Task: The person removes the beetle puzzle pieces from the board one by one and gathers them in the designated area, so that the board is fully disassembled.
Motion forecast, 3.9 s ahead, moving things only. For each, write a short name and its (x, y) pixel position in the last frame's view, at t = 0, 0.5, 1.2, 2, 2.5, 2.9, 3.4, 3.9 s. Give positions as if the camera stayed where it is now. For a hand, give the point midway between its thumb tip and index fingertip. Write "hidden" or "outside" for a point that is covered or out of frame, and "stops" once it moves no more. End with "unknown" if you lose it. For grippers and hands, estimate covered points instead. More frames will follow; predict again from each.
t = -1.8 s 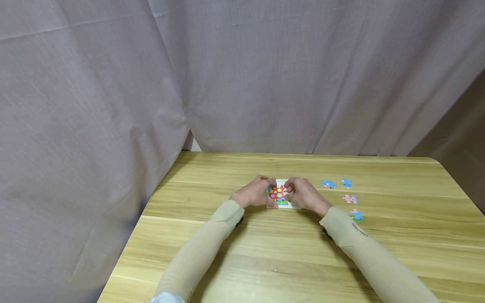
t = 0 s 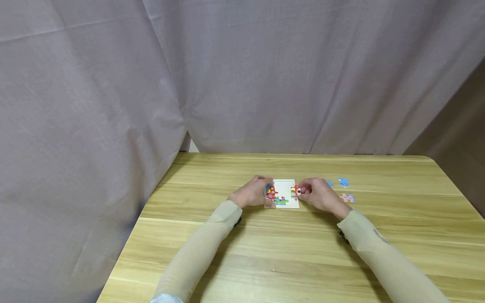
red and yellow beetle-body puzzle piece: (296, 193) (309, 196) (326, 197) stops
right hand: (306, 193) (319, 196) (334, 199) (337, 199) (334, 195) (322, 192) (304, 195) (291, 199)

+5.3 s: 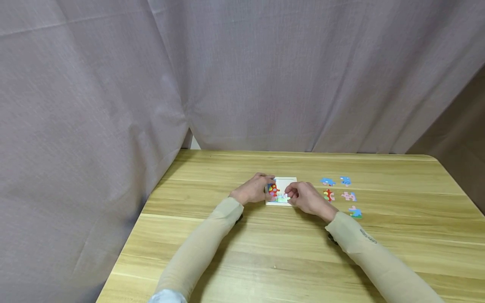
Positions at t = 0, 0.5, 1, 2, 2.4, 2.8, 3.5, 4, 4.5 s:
green grass edge puzzle piece: (282, 199) (283, 199) (286, 199) (313, 203) (324, 207) (332, 211) stops
right hand: (295, 198) (297, 198) (299, 199) (326, 205) (337, 209) (345, 213) (346, 214) (346, 212) (330, 205)

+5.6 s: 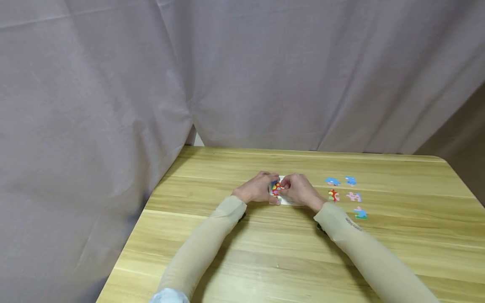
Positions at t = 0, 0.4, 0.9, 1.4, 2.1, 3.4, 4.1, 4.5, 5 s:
blue corner puzzle piece with red patch: (275, 183) (276, 183) (276, 182) (275, 181) (275, 180) (292, 179) (306, 179) (311, 179) (312, 180)
right hand: (289, 190) (288, 190) (289, 185) (289, 185) (287, 180) (301, 177) (315, 178) (320, 179) (320, 180)

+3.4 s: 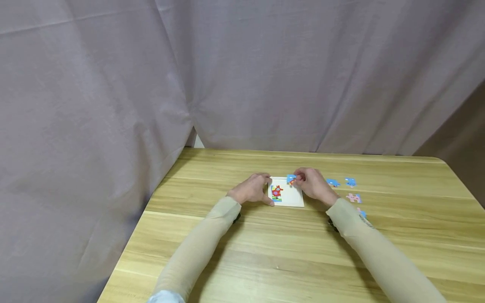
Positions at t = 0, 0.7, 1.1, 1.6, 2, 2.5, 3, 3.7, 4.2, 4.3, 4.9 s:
blue corner puzzle piece with red patch: (291, 180) (306, 180) (310, 181) stops
right hand: (301, 179) (315, 179) (319, 180) (320, 181) (320, 180) (321, 180) (314, 179) (293, 187) (289, 191) stops

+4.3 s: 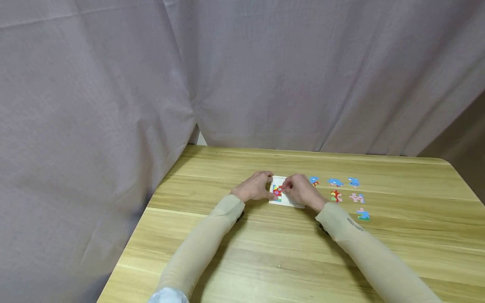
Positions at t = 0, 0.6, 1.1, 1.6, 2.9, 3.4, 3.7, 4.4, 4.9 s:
red spotted edge puzzle piece: (278, 190) (279, 190) (279, 189) (279, 188) (295, 190) (306, 191) (312, 192) (315, 194) (315, 194)
right hand: (292, 190) (291, 190) (292, 190) (293, 191) (308, 190) (319, 191) (325, 193) (329, 194) (329, 195)

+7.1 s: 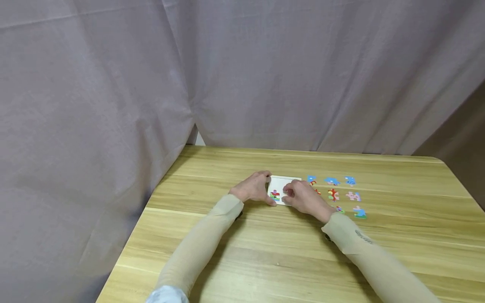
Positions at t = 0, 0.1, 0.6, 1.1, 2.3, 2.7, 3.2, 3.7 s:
pink, green and blue corner puzzle piece: (274, 196) (274, 196) (275, 195) (276, 196) (295, 197) (304, 200) (313, 203) (314, 204)
right hand: (291, 195) (288, 197) (285, 198) (284, 198) (303, 200) (312, 202) (322, 206) (323, 208)

